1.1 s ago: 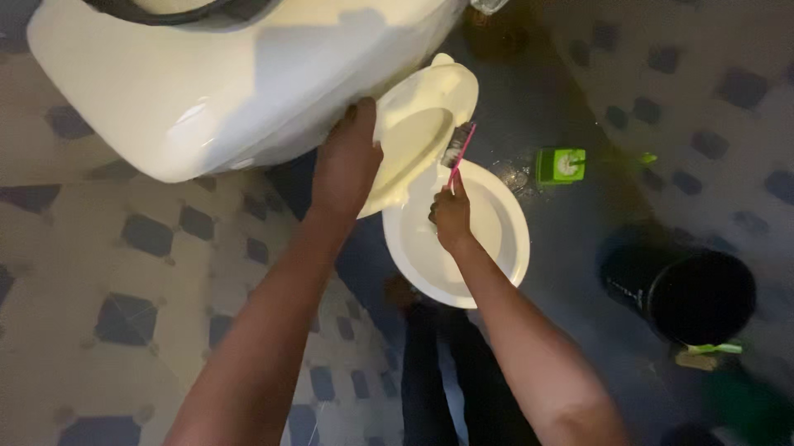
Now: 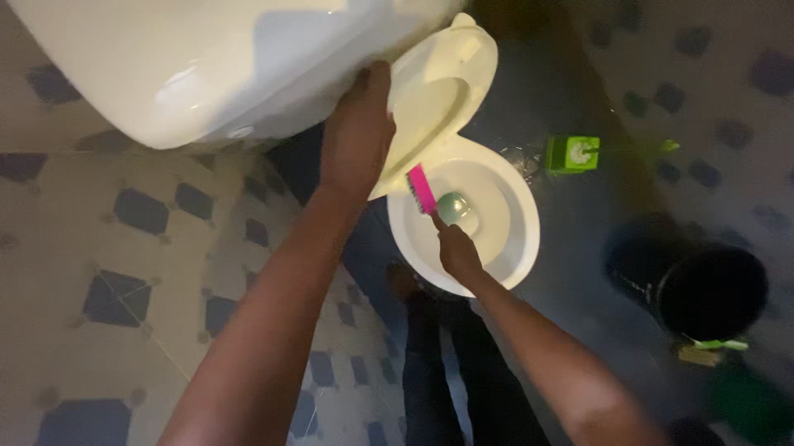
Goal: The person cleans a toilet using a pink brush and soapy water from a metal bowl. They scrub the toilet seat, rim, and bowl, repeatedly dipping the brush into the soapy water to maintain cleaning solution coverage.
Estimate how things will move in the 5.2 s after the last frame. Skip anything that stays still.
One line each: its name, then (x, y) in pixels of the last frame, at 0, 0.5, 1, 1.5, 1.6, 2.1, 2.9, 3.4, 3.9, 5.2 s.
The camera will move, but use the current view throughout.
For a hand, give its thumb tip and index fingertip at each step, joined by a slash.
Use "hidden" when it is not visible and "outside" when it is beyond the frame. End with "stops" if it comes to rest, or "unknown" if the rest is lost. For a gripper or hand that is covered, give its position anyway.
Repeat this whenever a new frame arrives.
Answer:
pink scrub brush: (424, 197) (420, 198) (422, 204) (386, 230) (390, 232) hidden hidden hidden hidden hidden
left hand: (381, 110)/(379, 81) (374, 112)/(373, 75) (379, 111)/(378, 79) (381, 105)/(380, 69) (385, 97)/(386, 72) (377, 86)/(382, 68) (382, 96)/(384, 74) (385, 88)/(385, 73) (388, 91)/(387, 77) (380, 99)/(381, 79)
right hand: (444, 238)/(440, 221) (440, 238)/(433, 213) (440, 245)/(438, 224) (407, 266)/(399, 236) (407, 273)/(407, 243) (358, 218)/(340, 206) (343, 251)/(339, 226) (356, 242)/(349, 216) (364, 215)/(358, 197) (322, 272)/(327, 246)

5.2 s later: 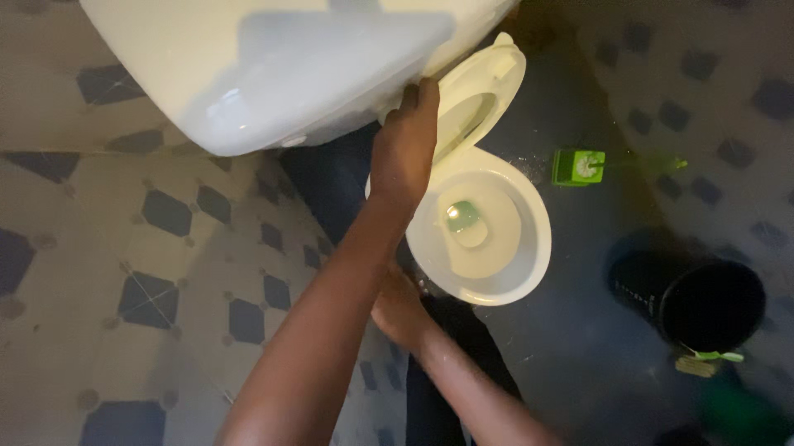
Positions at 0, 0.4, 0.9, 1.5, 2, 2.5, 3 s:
pink scrub brush: hidden hidden hidden (451, 195) (422, 224) (486, 173) (448, 240)
white toilet seat with lid: (465, 110) (465, 107) (465, 111) (464, 113) (474, 115) (464, 135) (471, 120)
left hand: (417, 110)/(419, 92) (417, 105)/(419, 91) (420, 113)/(423, 96) (421, 116)/(420, 100) (415, 137)/(410, 105) (424, 145)/(415, 110) (423, 136)/(417, 99)
right hand: (354, 275)/(357, 250) (356, 264)/(358, 236) (369, 262)/(374, 230) (426, 226)/(440, 201) (404, 270)/(416, 231) (457, 229)/(482, 191) (452, 302)/(459, 260)

